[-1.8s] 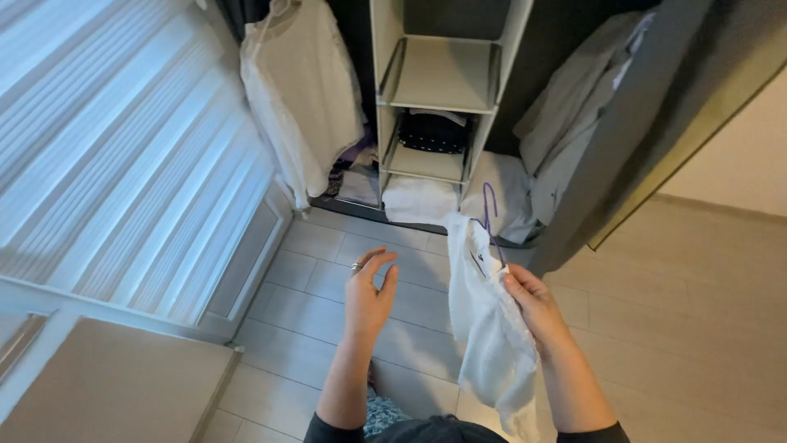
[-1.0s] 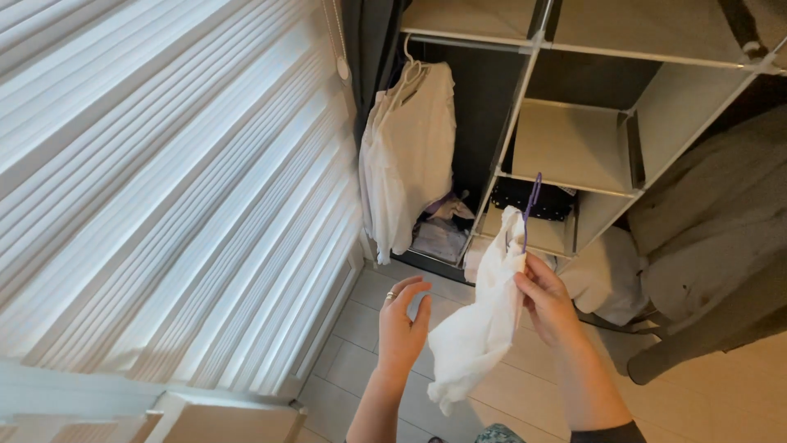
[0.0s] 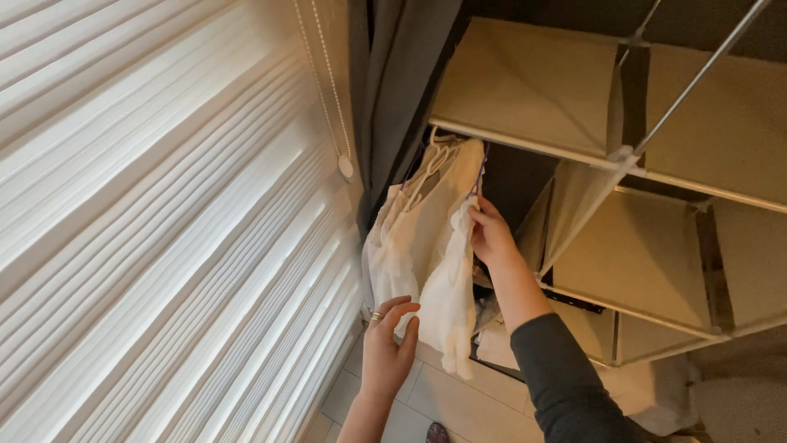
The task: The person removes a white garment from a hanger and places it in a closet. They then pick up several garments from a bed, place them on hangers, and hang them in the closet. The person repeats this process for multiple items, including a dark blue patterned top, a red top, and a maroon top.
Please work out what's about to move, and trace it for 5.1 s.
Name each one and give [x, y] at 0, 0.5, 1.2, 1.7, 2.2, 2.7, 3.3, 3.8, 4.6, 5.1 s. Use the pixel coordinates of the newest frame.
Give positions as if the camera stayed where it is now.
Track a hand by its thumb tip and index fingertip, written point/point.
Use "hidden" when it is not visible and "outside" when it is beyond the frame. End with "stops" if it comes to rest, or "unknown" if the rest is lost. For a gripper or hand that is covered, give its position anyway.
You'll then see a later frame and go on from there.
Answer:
white garment on purple hanger: [453, 283] [449, 238] [425, 268] [428, 261] [447, 254] [444, 254] [442, 234] [442, 234] [442, 234] hidden
bunch of white shirts on white hangers: [408, 234] [408, 234] [408, 234] [408, 234] [434, 229] [417, 247] [402, 238] [403, 223] [446, 310] hidden
left hand: [412, 320]/[420, 311] [405, 277]/[410, 269] [394, 246]/[399, 236] [392, 245]/[375, 221] [438, 241]/[430, 230] [404, 237]/[398, 234] [395, 243]/[386, 229] [400, 246]/[387, 222] outside outside
right hand: [470, 207]/[470, 193] [465, 172]/[463, 159] [433, 203]/[442, 187] [439, 201]/[449, 186] [451, 196]/[456, 173] [448, 200]/[452, 177] [443, 210]/[461, 190] [498, 280]/[514, 267] outside outside

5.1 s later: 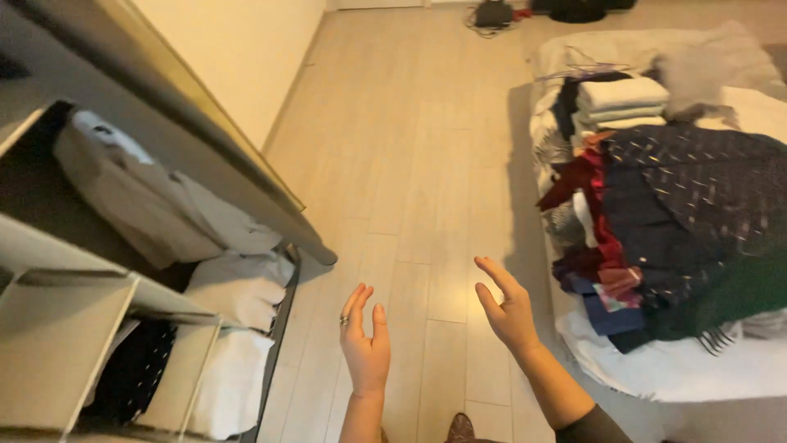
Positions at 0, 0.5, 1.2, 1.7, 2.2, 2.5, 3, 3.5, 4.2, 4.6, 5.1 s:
purple wire hanger: hidden [777, 223] [777, 223] [784, 223] outside outside [784, 126] outside outside outside outside
black plastic hanger: hidden outside outside outside outside [716, 138] [703, 113] [741, 110] [694, 66] [642, 83] [643, 91]
left hand: [377, 308]/[371, 290] [528, 248]/[533, 235] [629, 146]/[639, 144] [654, 136]/[663, 137] [745, 135]/[758, 130] [757, 158]/[727, 151] [739, 128]/[738, 140] [733, 115]/[711, 135] [682, 81]/[669, 101] [645, 90]/[631, 102] [636, 113]/[628, 109]
right hand: [481, 286]/[477, 263] [639, 288]/[647, 266] [742, 230]/[753, 221] [768, 252]/[783, 264] outside outside/[782, 176] outside outside outside outside outside

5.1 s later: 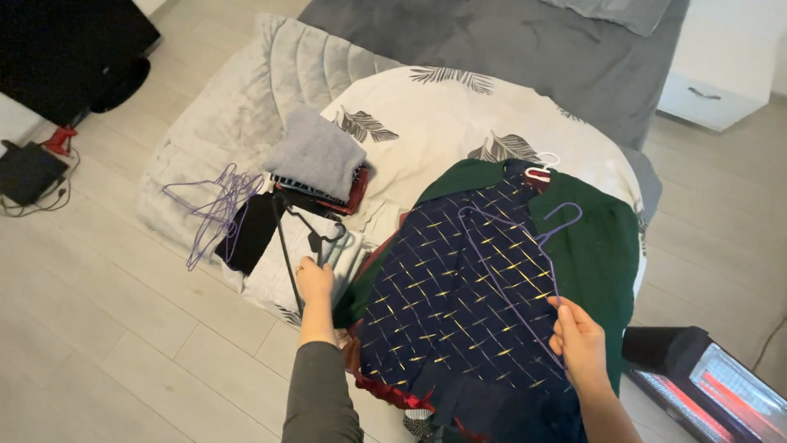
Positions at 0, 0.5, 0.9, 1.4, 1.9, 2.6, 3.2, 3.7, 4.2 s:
purple wire hanger: [516, 261] [524, 264] [547, 249] [508, 227] [537, 205] [607, 180] [522, 177] [506, 192] [536, 182]
navy top with gold dash pattern: [461, 289] [475, 292] [477, 311] [475, 313] [476, 299] [483, 302] [507, 357] [512, 371] [507, 361]
white plastic hanger: [539, 175] [539, 175] [527, 183] [502, 200] [505, 202] [466, 199] [500, 257] [510, 277] [521, 260]
red floral top: [393, 394] hidden hidden hidden hidden [482, 211] hidden hidden hidden
left hand: [324, 264]/[311, 262] [435, 291]/[421, 284] [422, 349]/[417, 336] [436, 339]/[424, 341] [461, 229]/[437, 217] [419, 232]/[399, 243] [443, 286]/[422, 286] [484, 289]/[472, 265] [450, 270]/[383, 264]
right hand: [563, 309]/[549, 301] [570, 306]/[555, 300] [594, 286]/[580, 280] [551, 241]/[552, 241] [566, 239]/[569, 238] [609, 232]/[613, 232] [515, 260]/[519, 237] [528, 249]/[522, 269] [565, 231]/[563, 255]

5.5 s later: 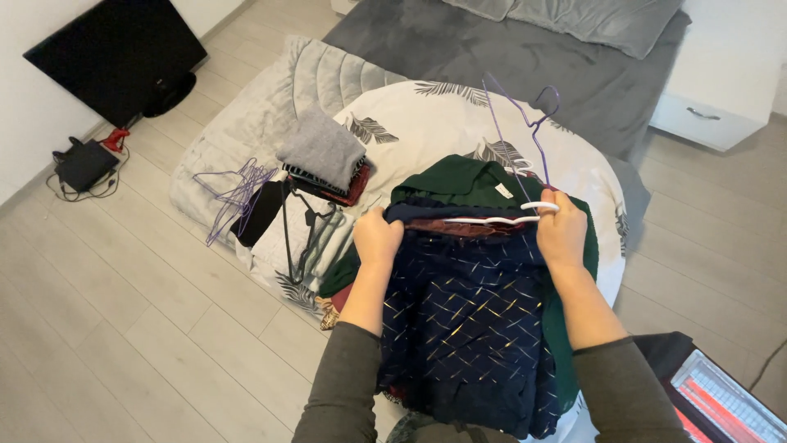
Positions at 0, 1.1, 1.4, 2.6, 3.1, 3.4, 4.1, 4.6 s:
purple wire hanger: [523, 141] [595, 107] [636, 122] [684, 156] [695, 172] [622, 179] [622, 184] [576, 168]
navy top with gold dash pattern: [465, 308] [470, 307] [469, 308] [459, 245] [470, 241] [448, 240] [437, 181] [437, 181]
white plastic hanger: [492, 220] [498, 172] [537, 193] [572, 211] [578, 224] [540, 231] [532, 232] [504, 234]
rust striped shirt: hidden hidden hidden hidden [410, 368] [410, 368] [417, 335] [416, 336]
red floral top: hidden [462, 225] [461, 222] [412, 381] hidden hidden hidden hidden
plain navy shirt: hidden hidden hidden [483, 376] [476, 372] [464, 360] [472, 332] [471, 327]
left hand: [392, 225]/[388, 222] [431, 244]/[415, 236] [440, 259]/[428, 260] [419, 81]/[420, 93] [474, 129]/[480, 119] [436, 288]/[414, 260] [426, 260]/[409, 254] [406, 315]/[401, 306]
right hand: [546, 191]/[545, 214] [603, 156]/[577, 177] [615, 187]/[593, 203] [664, 224]/[646, 229] [663, 234]/[650, 239] [614, 232]/[602, 240] [606, 234]/[595, 245] [579, 227]/[562, 245]

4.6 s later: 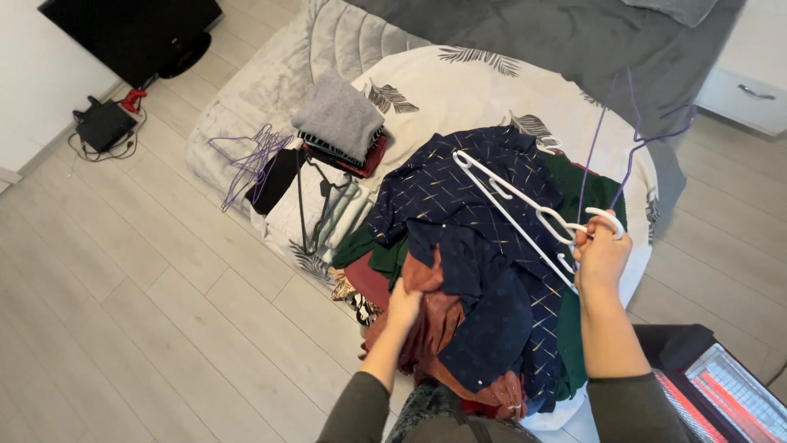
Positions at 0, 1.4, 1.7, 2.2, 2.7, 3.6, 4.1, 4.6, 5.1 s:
purple wire hanger: [615, 148] [728, 150] [694, 145] [699, 170] [700, 135] [462, 189] [462, 189] [462, 189] hidden
white plastic hanger: [529, 215] [595, 199] [583, 194] [600, 204] [587, 190] [519, 219] stops
rust striped shirt: [430, 314] [484, 264] [487, 261] [494, 251] [487, 266] [464, 290] [457, 309] [462, 316] [464, 265]
red floral top: hidden [496, 175] [494, 174] [492, 175] [448, 205] [411, 270] [408, 258] [431, 240] [474, 138]
plain navy shirt: [486, 308] [457, 369] stops
left hand: [420, 292]/[415, 282] [425, 274]/[396, 267] [452, 202]/[449, 199] [467, 178]/[457, 177] [434, 238]/[435, 227] [420, 279]/[423, 272] [408, 262]/[402, 245] [428, 255]/[413, 230] [446, 264]/[423, 236]
right hand: [611, 211]/[591, 230] [677, 211]/[656, 221] [660, 214]/[640, 230] [669, 242]/[642, 253] [647, 226]/[638, 216] [473, 219]/[458, 205] [449, 297]/[430, 264] [449, 260]/[442, 255] [498, 93]/[493, 104]

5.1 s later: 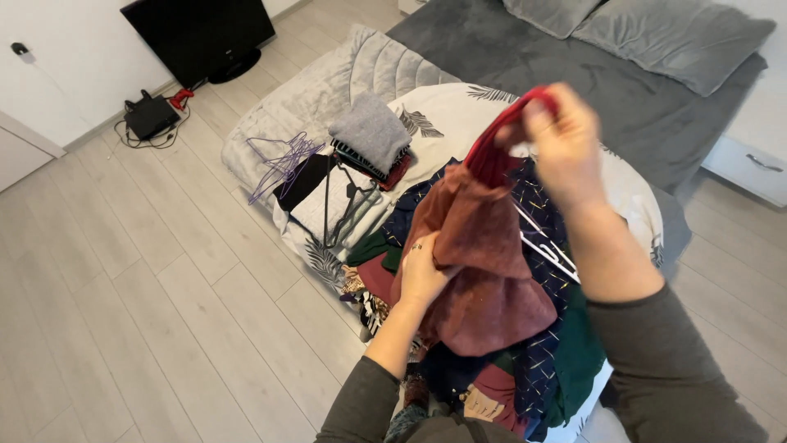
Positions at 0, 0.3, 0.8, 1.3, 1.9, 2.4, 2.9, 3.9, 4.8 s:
rust striped shirt: [477, 265] [487, 229] [480, 283] [474, 266] [469, 274] [412, 284] stops
red floral top: [504, 138] [605, 73] [552, 169] [517, 92] [459, 94] [526, 97] [473, 229] [465, 229] [260, 200]
maroon top: [435, 222] [435, 222] [435, 222] [435, 222] [435, 222] [435, 222] hidden hidden [516, 227]
left hand: [460, 265]/[441, 238] [413, 279]/[414, 275] [484, 224]/[449, 180] [495, 64]/[502, 49] [494, 79]/[491, 63] [474, 123]/[470, 106] [456, 144]/[450, 123] [423, 193]/[431, 169] [106, 186]/[123, 150]
right hand: [530, 103]/[524, 112] outside [612, 70]/[609, 67] [485, 228]/[505, 180] [486, 252]/[502, 214] [570, 144]/[581, 117] [508, 234]/[514, 208] [486, 174]/[479, 153] [568, 212]/[567, 213]

